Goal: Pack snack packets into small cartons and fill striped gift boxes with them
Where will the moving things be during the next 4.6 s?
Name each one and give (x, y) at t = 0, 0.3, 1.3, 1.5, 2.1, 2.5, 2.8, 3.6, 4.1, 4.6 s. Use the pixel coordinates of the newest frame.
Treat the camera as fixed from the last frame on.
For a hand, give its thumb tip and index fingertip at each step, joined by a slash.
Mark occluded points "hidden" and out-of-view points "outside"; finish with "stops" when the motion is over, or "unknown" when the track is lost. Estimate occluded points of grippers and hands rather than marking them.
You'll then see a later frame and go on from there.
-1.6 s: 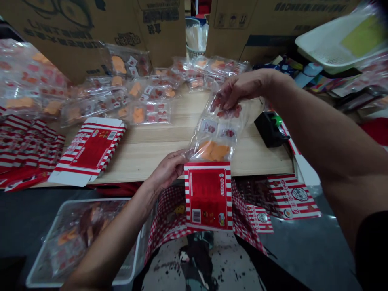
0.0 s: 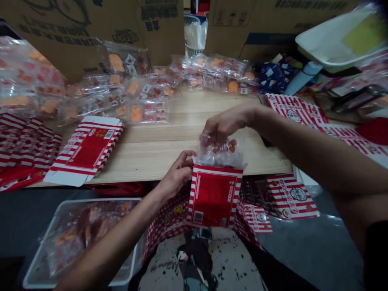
clear snack packet: (219, 155) (216, 152) (163, 133) (173, 136) (181, 128) (166, 113) (164, 113) hidden hidden hidden
small red striped carton: (214, 196) (212, 192) (171, 143) (175, 145) (181, 139) (167, 125) (167, 127) (173, 126) stops
left hand: (195, 174)/(198, 157) (201, 169)/(196, 153) (154, 129)/(157, 137) (154, 133)/(157, 145) (158, 127)/(159, 130) (147, 116)/(146, 121) (145, 113)/(140, 110) (150, 113)/(153, 115) (155, 116)/(160, 112) (160, 113)/(159, 110)
right hand: (219, 148)/(209, 149) (213, 147)/(206, 141) (186, 144)/(163, 134) (199, 150)/(184, 130) (205, 137)/(197, 118) (191, 120)/(185, 112) (184, 116)/(183, 119) (194, 119)/(185, 107) (193, 112)/(182, 106) (189, 111)/(185, 113)

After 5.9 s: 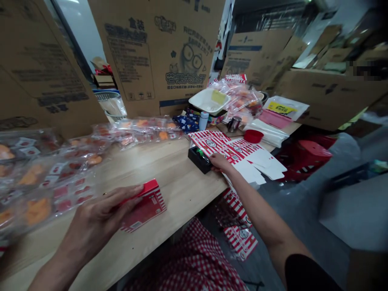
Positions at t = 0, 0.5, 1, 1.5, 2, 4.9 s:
small red striped carton: (144, 207) (147, 210) (147, 208) (138, 215) (141, 211) hidden
left hand: (138, 203)/(145, 190) (141, 204)/(146, 194) (141, 202)/(146, 194) (130, 215)/(132, 205) (130, 216)/(139, 208) unknown
right hand: (208, 159)/(209, 161) (204, 165)/(205, 165) (209, 179)/(212, 180) (150, 212)/(146, 187) (137, 206)/(146, 180) (216, 169)/(221, 159)

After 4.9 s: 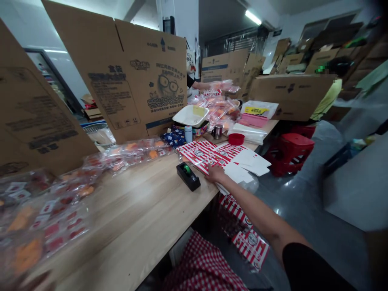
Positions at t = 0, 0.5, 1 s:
red and white striped gift box: (205, 158) (187, 133) (47, 183)
right hand: (205, 177)/(208, 167) (204, 133)/(201, 132) (63, 57)/outside

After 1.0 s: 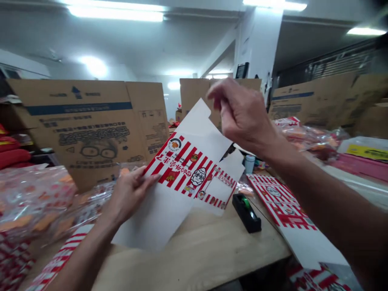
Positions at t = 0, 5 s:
red and white striped gift box: (185, 174) (154, 201)

